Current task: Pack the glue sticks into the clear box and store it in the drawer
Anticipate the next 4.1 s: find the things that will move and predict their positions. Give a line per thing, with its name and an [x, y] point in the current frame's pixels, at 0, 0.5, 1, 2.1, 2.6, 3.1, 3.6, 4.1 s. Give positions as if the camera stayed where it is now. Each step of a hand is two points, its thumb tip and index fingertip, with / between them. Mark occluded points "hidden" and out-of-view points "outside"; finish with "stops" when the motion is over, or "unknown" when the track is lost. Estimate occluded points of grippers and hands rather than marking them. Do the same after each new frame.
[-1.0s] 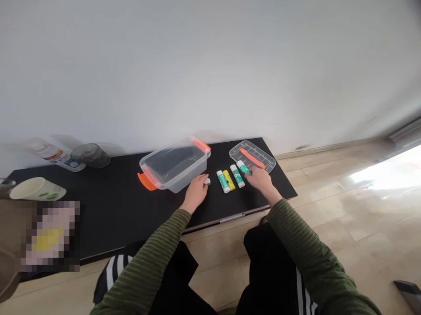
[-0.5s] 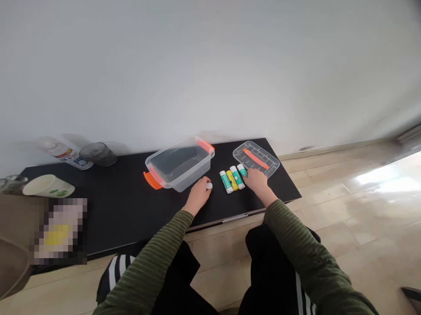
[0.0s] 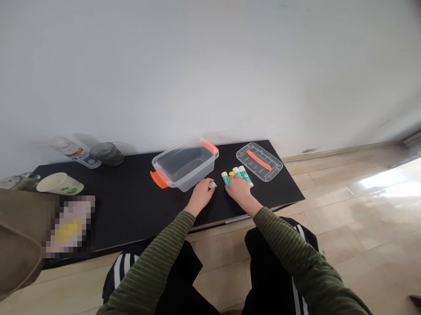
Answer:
clear plastic box with orange latches: [185, 165] [185, 165] [185, 165] [188, 168] [196, 196] [200, 195] stops
green and white glue stick: [226, 180] [222, 181] [221, 189] [227, 183] [204, 194] [187, 209] [187, 213] [189, 213]
white glue stick cap: [212, 185] [208, 181] [209, 182] [220, 171] [193, 186] [182, 206] stops
left hand: [213, 188]/[215, 183] [208, 178]/[208, 181] [212, 182]/[212, 181] [167, 175]/[155, 163] [173, 209]/[164, 190] [174, 204]/[165, 201] [174, 204]/[169, 201] [174, 203]/[169, 200]
right hand: [226, 187]/[229, 181] [224, 187]/[227, 184] [224, 194]/[222, 187] [226, 184]/[227, 187] [208, 204]/[208, 196] [189, 214]/[191, 206] [187, 212]/[187, 208] [243, 175]/[242, 175]

